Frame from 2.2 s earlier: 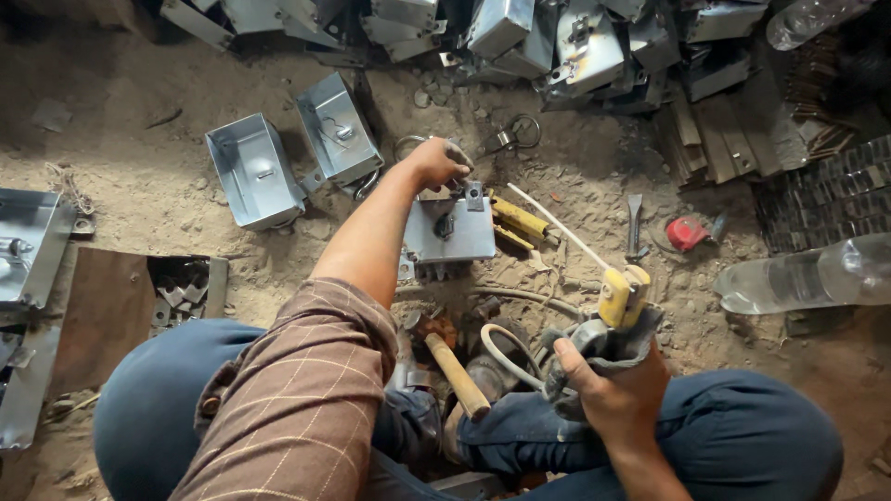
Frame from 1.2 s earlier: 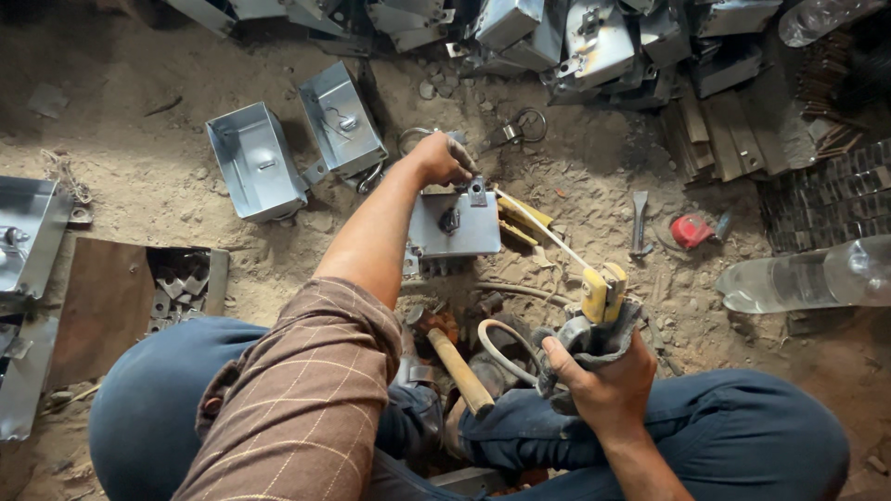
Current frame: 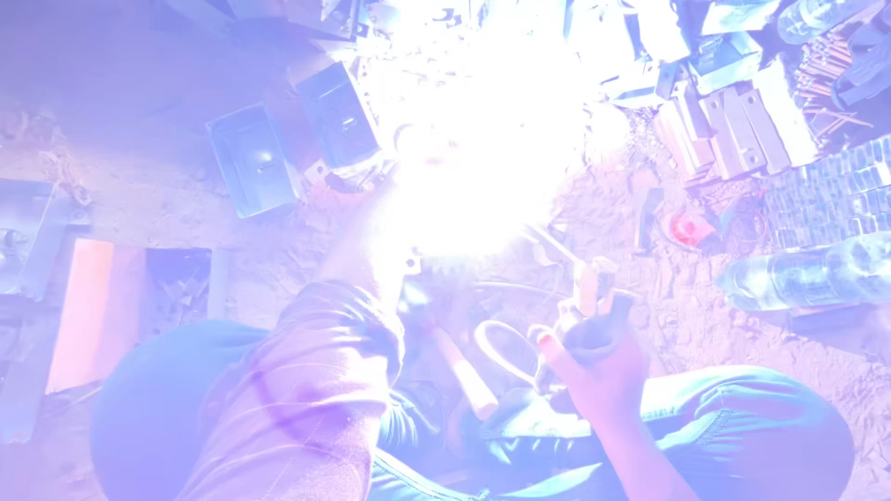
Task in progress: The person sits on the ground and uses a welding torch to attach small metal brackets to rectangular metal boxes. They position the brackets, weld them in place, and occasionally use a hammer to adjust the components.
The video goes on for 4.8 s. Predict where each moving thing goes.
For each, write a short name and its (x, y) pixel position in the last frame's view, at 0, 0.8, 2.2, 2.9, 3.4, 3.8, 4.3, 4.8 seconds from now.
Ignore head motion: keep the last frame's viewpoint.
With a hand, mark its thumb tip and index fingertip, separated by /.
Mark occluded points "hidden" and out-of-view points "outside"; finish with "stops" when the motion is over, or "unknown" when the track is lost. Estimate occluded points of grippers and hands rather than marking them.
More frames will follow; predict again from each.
yellow welding electrode holder with rod and rag: (593, 302) (594, 302) (593, 302) (591, 299) (618, 300) (620, 300) (620, 301) (562, 306)
left hand: (472, 158)/(470, 164) (472, 153)/(468, 161) (473, 147)/(471, 164) (475, 145)/(472, 154) (472, 157)/(469, 165) (474, 185)/(475, 178) (470, 187)/(475, 183) (477, 109)/(476, 91)
right hand: (544, 336)/(577, 323) (546, 335)/(572, 316) (545, 334)/(578, 316) (545, 333)/(563, 308) (562, 325)/(598, 301) (563, 325)/(595, 309) (564, 327)/(600, 310) (530, 344)/(572, 305)

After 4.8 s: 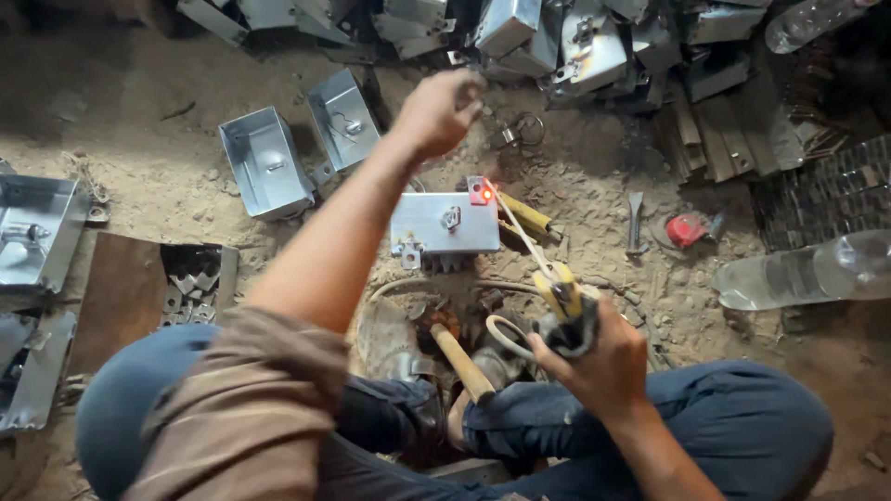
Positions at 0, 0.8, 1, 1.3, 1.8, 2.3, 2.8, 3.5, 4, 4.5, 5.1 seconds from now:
yellow welding electrode holder with rod and rag: (564, 303) (528, 311) (524, 314) (521, 313) (520, 315) (521, 316) (524, 308) (564, 314) (558, 310) stops
left hand: (482, 110)/(481, 93) (405, 158)/(399, 139) (396, 151)/(389, 141) (394, 151)/(387, 140) (396, 159)/(389, 138) (395, 164)/(389, 141) (394, 164)/(382, 145) (388, 170)/(383, 152) (391, 171)/(385, 156) (393, 176)/(384, 158) (394, 172)/(388, 151)
right hand: (532, 340)/(573, 303) (506, 340)/(546, 301) (510, 344)/(543, 305) (506, 345)/(535, 308) (507, 346)/(534, 302) (507, 346)/(536, 303) (515, 333)/(541, 306) (530, 348)/(568, 324) (525, 347)/(562, 325) (526, 348)/(559, 313) (527, 345)/(556, 314)

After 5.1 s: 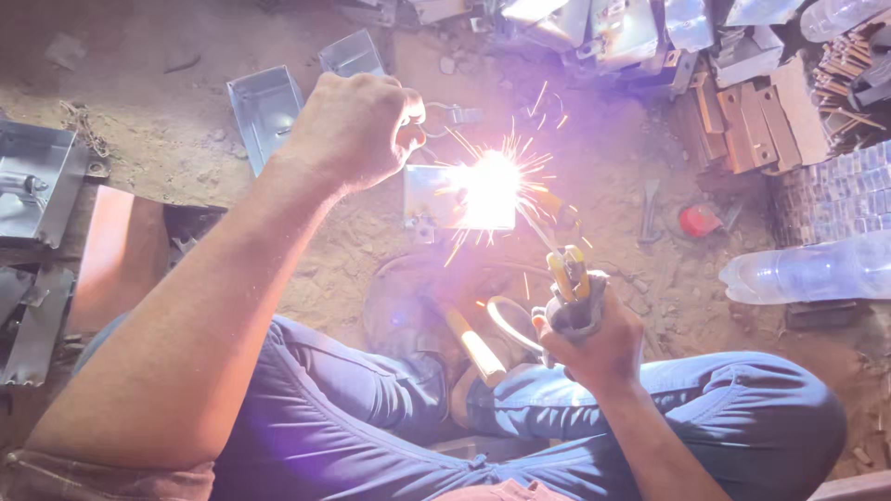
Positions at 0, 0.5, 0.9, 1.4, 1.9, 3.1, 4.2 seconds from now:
yellow welding electrode holder with rod and rag: (571, 285) (570, 283) (572, 283) (612, 281) (597, 279) (649, 236) (611, 236)
left hand: (419, 141)/(414, 120) (418, 144)/(410, 121) (422, 147)/(411, 127) (412, 148)/(404, 131) (412, 150)/(405, 139) (413, 158)/(403, 150) (376, 177)/(372, 159)
right hand: (542, 322)/(572, 292) (537, 321)/(569, 297) (537, 318)/(568, 294) (562, 309)/(602, 285) (552, 314)/(581, 299) (653, 219)/(633, 223) (632, 186)/(643, 197)

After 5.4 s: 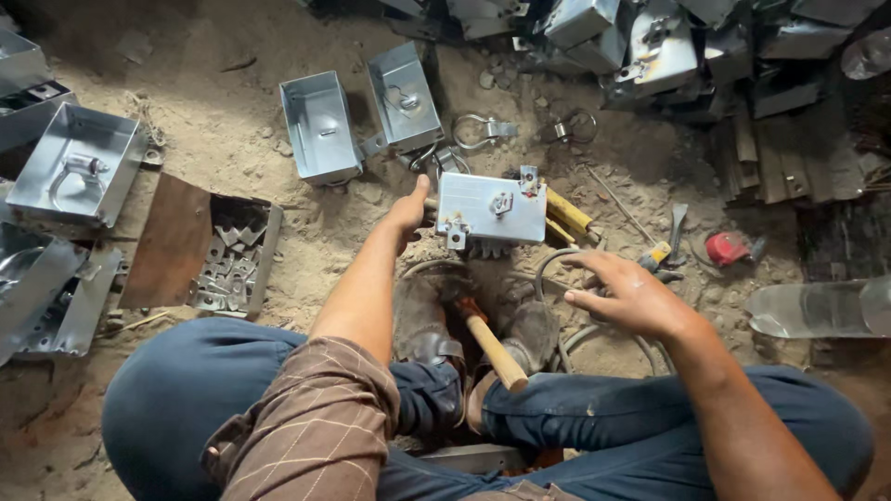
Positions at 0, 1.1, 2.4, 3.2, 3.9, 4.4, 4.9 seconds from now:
metal box with welded brackets and shackle: (491, 209) (487, 205) (202, 161) outside outside outside outside
left hand: (425, 178)/(440, 210) (436, 192)/(442, 193) (182, 114)/(184, 104) outside outside outside outside
right hand: (568, 299)/(567, 257) (565, 314)/(565, 273) (562, 343)/(551, 287) (568, 314)/(558, 277) (574, 314)/(566, 274) (575, 318)/(571, 278) (574, 323)/(567, 285)

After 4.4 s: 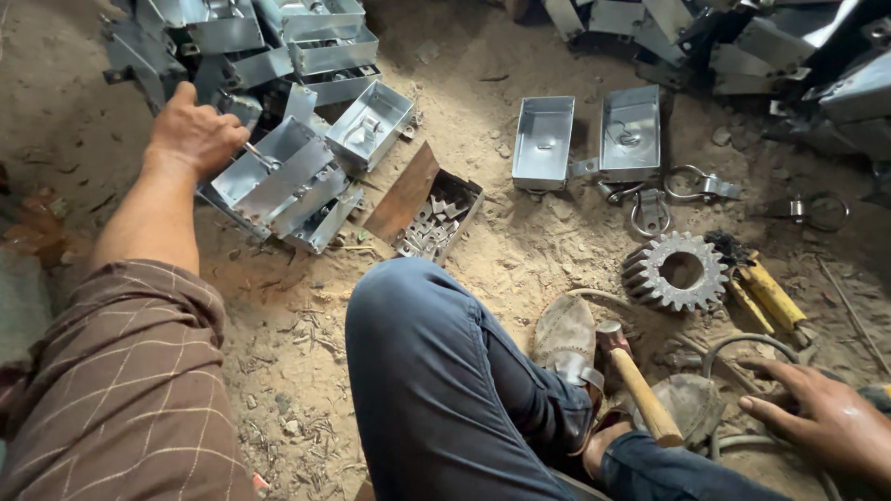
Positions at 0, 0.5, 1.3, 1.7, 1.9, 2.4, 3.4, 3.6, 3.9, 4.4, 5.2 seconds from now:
metal box with welded brackets and shackle: (271, 173) (305, 155) (384, 147) stops
empty slotted metal box: (543, 142) (543, 142) (543, 142) (554, 134) (554, 132) (580, 109) (709, 264) (718, 269) (718, 269) (720, 240) (767, 306)
left hand: (229, 127)/(230, 142) (256, 135)/(265, 148) (562, 169)/(563, 152) (545, 185)/(552, 174) (551, 171)/(554, 175) (587, 154)/(585, 154) (701, 286)/(691, 274) (637, 199)/(634, 197) (655, 229)/(616, 225) (667, 254)/(650, 249) (711, 278)/(682, 257)
right hand: (747, 405)/(758, 365) (749, 406)/(754, 367) (758, 391)/(771, 338) (751, 392)/(762, 341) (755, 390)/(762, 339) (754, 395)/(762, 342) (739, 410)/(751, 362) (734, 413)/(745, 362) (724, 411)/(735, 361) (792, 347)/(816, 330) (765, 317)/(759, 306)

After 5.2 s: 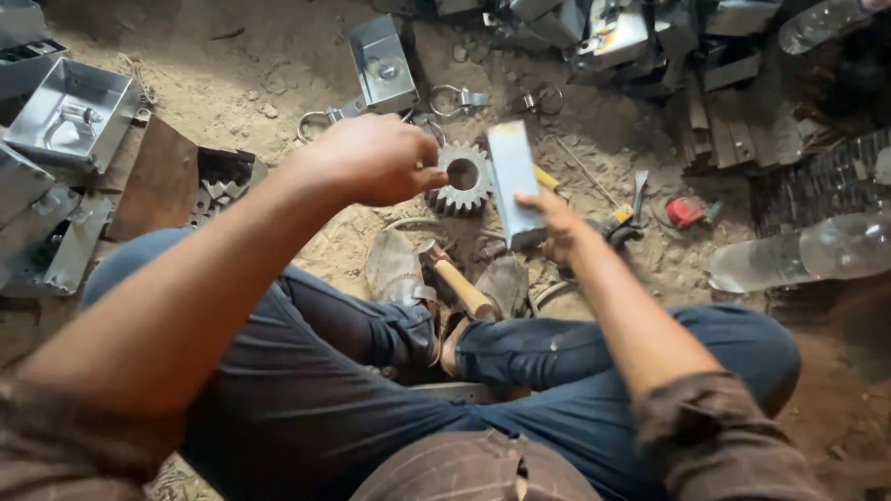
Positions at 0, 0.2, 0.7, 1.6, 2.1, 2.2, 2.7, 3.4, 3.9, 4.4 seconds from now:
empty slotted metal box: (515, 184) (497, 183) (496, 183) (489, 182) (425, 201) (444, 182) (467, 181) (466, 177) (461, 171) (461, 171)
metal ring shackle with strap: (326, 121) (326, 121) (326, 121) (326, 121) (326, 121) (326, 121) (326, 121) (326, 121) (336, 114) (320, 88)
left hand: (441, 183)/(418, 174) (380, 194)/(373, 166) (383, 202)/(382, 168) (378, 201)/(375, 168) (380, 201)/(378, 166) (378, 202)/(376, 169) (376, 205)/(371, 172) (336, 170)/(331, 162) (332, 136)/(321, 117) (320, 107)/(316, 108)
right hand: (520, 193)/(518, 185) (505, 202)/(500, 183) (502, 207)/(500, 187) (488, 209)/(505, 178) (430, 236)/(449, 189) (454, 209)/(465, 183) (501, 200)/(480, 209) (491, 212)/(491, 195) (551, 163)/(557, 144) (581, 188)/(588, 163)

